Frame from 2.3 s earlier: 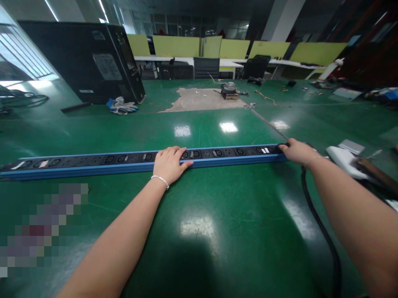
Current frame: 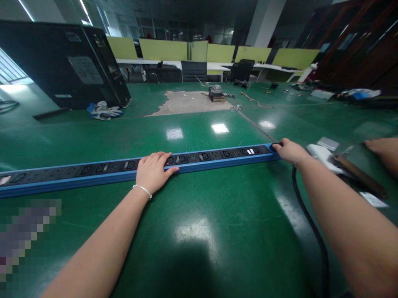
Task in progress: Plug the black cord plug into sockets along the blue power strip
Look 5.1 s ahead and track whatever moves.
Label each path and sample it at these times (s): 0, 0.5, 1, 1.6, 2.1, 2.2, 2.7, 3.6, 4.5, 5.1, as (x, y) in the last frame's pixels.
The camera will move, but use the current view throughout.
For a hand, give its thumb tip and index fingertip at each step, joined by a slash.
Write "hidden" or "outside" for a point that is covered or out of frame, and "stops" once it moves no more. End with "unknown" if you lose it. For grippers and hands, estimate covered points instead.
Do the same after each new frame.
black power cord plug: (274, 147) (273, 147) (270, 145) (266, 146) (264, 149) (265, 148) (264, 148) (267, 136) (236, 150) (236, 150)
right hand: (273, 145)/(278, 147) (275, 143)/(279, 146) (270, 144)/(273, 147) (265, 144)/(270, 145) (264, 146)/(269, 147) (264, 147)/(268, 147) (265, 147)/(269, 148) (268, 133)/(267, 140) (236, 149)/(240, 149) (236, 149)/(241, 150)

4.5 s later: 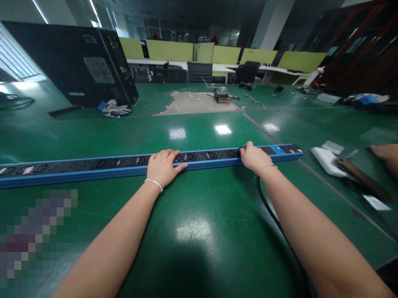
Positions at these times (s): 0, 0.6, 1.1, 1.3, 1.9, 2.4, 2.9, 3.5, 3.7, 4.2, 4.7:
black power cord plug: (241, 150) (241, 150) (242, 151) (242, 150) (245, 139) (204, 151) (202, 150) (198, 152) (199, 151) (204, 156) (206, 157)
right hand: (242, 149)/(246, 150) (242, 149)/(246, 151) (242, 150)/(245, 151) (242, 149)/(246, 151) (247, 138)/(247, 143) (207, 147)/(207, 149) (203, 148)/(204, 149) (199, 152)/(200, 151) (199, 152)/(199, 151) (210, 147)/(209, 153) (217, 157)/(214, 149)

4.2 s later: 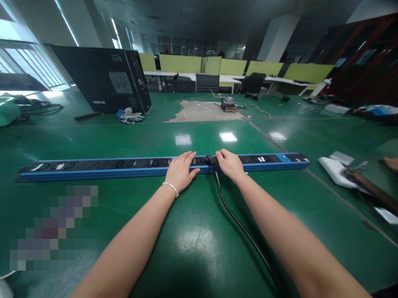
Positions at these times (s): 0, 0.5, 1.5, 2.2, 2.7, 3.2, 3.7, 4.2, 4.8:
black power cord plug: (211, 161) (213, 162) (211, 162) (219, 141) (140, 95) (170, 155) (174, 159) (176, 161) (175, 162)
left hand: (198, 169)/(195, 153) (213, 164)/(216, 157) (212, 162)/(215, 155) (221, 143)/(223, 134) (137, 79)/(138, 84) (175, 155)/(176, 149) (178, 161)/(181, 154) (180, 163)/(182, 156) (180, 163)/(182, 156)
right hand: (217, 152)/(216, 158) (223, 162)/(220, 155) (224, 162)/(221, 155) (224, 162)/(220, 155) (224, 162)/(220, 155) (224, 162)/(220, 155) (224, 161)/(220, 155) (224, 161)/(220, 155) (211, 169)/(207, 160)

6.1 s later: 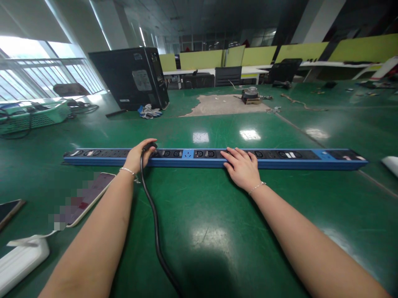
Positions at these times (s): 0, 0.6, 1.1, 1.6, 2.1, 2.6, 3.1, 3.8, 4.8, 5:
black power cord plug: (150, 147) (151, 149) (153, 153) (152, 154) (152, 153) (138, 145) (183, 149) (187, 154) (186, 153) (182, 147)
left hand: (154, 147)/(156, 140) (156, 150)/(158, 144) (159, 155)/(160, 148) (158, 154)/(159, 147) (158, 154)/(159, 146) (146, 144)/(144, 138) (186, 151)/(188, 142) (190, 154)/(194, 148) (188, 151)/(190, 144) (186, 147)/(187, 139)

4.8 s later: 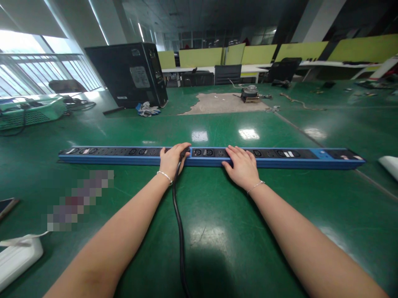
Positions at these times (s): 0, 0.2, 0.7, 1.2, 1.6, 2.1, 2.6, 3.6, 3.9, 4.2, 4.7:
black power cord plug: (184, 151) (179, 146) (218, 147) (224, 152) (225, 152) (220, 155) (220, 155) (220, 151) stops
left hand: (186, 149)/(188, 142) (184, 145)/(185, 137) (221, 149)/(222, 141) (222, 151)/(225, 145) (222, 155)/(226, 146) (217, 157)/(219, 147) (218, 159)/(220, 144) (217, 159)/(218, 145) stops
right hand: (224, 161)/(224, 149) (225, 161)/(225, 149) (225, 161)/(227, 149) (225, 162)/(227, 150) (226, 162)/(226, 146) (221, 157)/(216, 146) (221, 157)/(217, 147) (219, 153)/(218, 144) stops

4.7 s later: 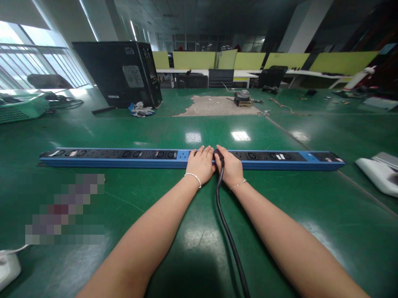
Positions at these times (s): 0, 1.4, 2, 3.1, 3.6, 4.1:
black power cord plug: (218, 153) (266, 155) (269, 154) (273, 151) (309, 151) (306, 152)
right hand: (216, 155)/(214, 147) (264, 157)/(261, 148) (264, 154)/(264, 148) (272, 150)/(268, 146) (315, 151)/(305, 147) (303, 151)/(300, 147)

